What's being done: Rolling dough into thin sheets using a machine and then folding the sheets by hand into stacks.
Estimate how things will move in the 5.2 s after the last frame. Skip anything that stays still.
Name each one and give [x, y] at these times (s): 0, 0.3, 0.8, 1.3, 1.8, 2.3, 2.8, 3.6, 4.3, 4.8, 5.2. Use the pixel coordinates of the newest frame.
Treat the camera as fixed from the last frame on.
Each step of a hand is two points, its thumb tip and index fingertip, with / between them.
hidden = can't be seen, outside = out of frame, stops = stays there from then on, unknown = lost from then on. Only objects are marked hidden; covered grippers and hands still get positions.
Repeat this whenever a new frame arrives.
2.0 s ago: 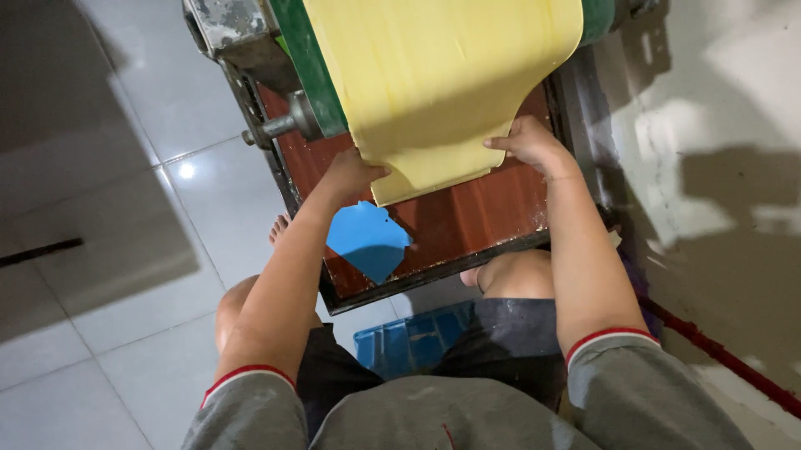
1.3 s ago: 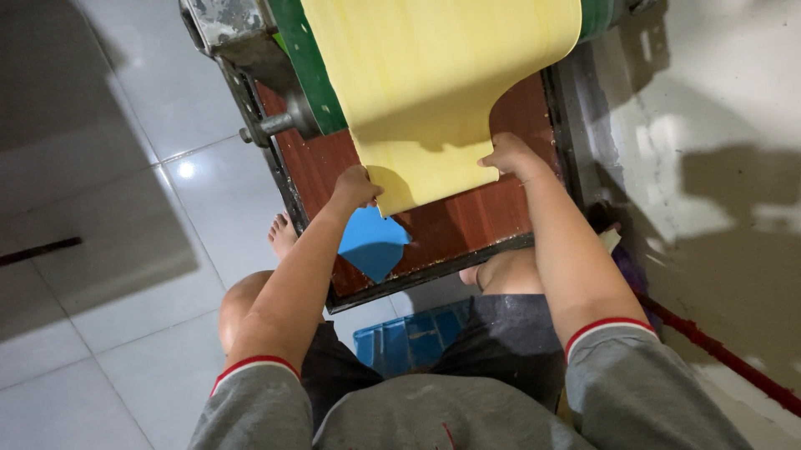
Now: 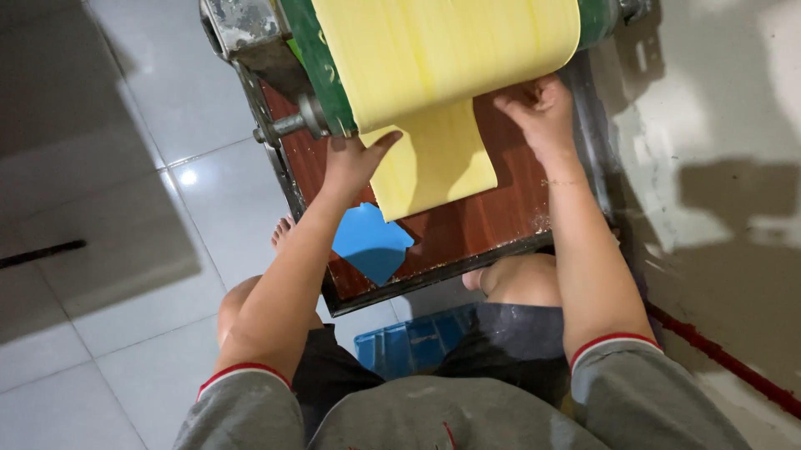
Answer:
left hand: [399, 134]/[377, 106] [393, 137]/[389, 121] [398, 157]/[386, 133] [403, 164]/[391, 155] [402, 198]/[368, 181] [390, 210]/[380, 209] [386, 218]/[376, 216] [397, 140]/[388, 118] [406, 149]/[391, 124] [414, 168]/[393, 163] [412, 194]/[393, 186]
right hand: [496, 103]/[514, 80] [517, 93]/[528, 78] [498, 110]/[506, 99] [485, 130]/[487, 126] [481, 162]/[487, 159] [486, 180]/[492, 162] [483, 186]/[489, 166] [512, 101]/[524, 88] [508, 105]/[522, 94] [488, 130]/[494, 128] [485, 159]/[494, 157]

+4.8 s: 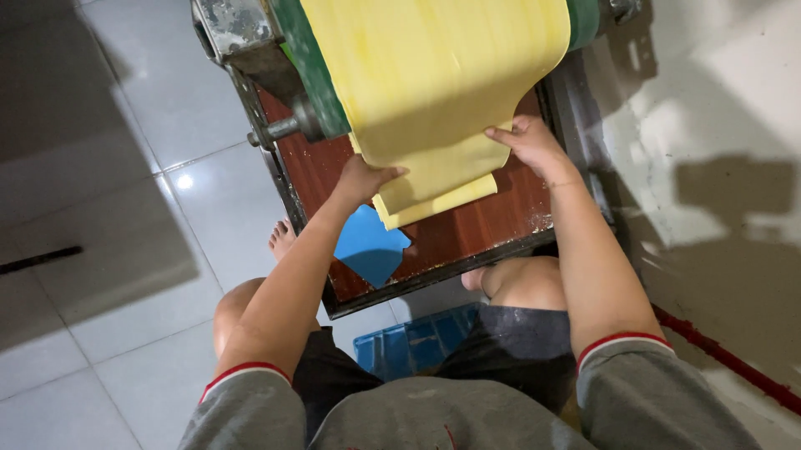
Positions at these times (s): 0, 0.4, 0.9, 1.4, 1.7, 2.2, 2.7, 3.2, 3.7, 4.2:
left hand: [409, 168]/[388, 163] [407, 193]/[389, 186] [390, 206]/[375, 204] [388, 217]/[379, 222] [389, 215]/[373, 211] [408, 140]/[396, 126] [402, 156]/[389, 137] [408, 162]/[393, 155] [403, 200]/[386, 194] [391, 208]/[380, 210]
right hand: [482, 129]/[488, 127] [479, 158]/[489, 156] [480, 178]/[488, 164] [486, 181]/[487, 164] [487, 177]/[490, 162] [498, 104]/[514, 89] [494, 117]/[504, 107] [485, 136]/[488, 134] [482, 174]/[487, 168] [484, 186]/[493, 180]

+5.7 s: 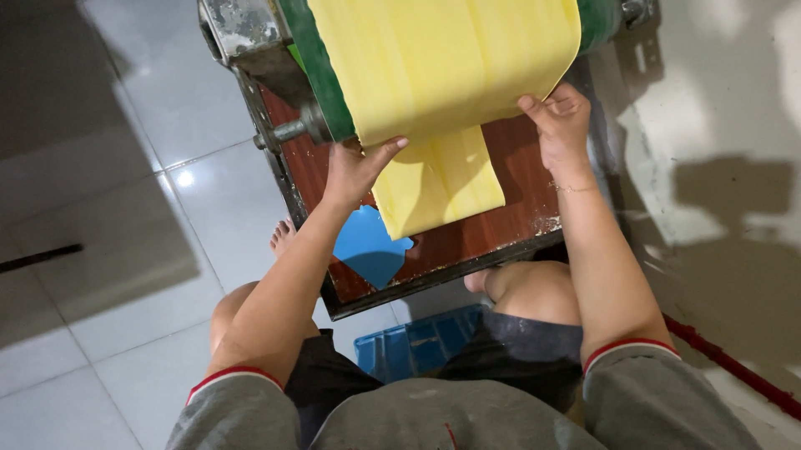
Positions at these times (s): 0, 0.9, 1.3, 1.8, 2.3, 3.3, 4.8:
yellow dough sheet: [441, 105] [441, 110] [438, 111] [436, 113] [440, 134] [431, 169] [453, 189]
left hand: [404, 143]/[400, 133] [417, 165]/[397, 160] [409, 195]/[390, 194] [402, 219]/[388, 221] [402, 200]/[374, 184] [380, 184]/[388, 174] [420, 170]/[398, 187]
right hand: [522, 98]/[532, 88] [497, 128]/[504, 131] [490, 159]/[495, 158] [485, 184]/[502, 178] [488, 166]/[509, 157] [509, 169]/[497, 164] [466, 150]/[479, 136]

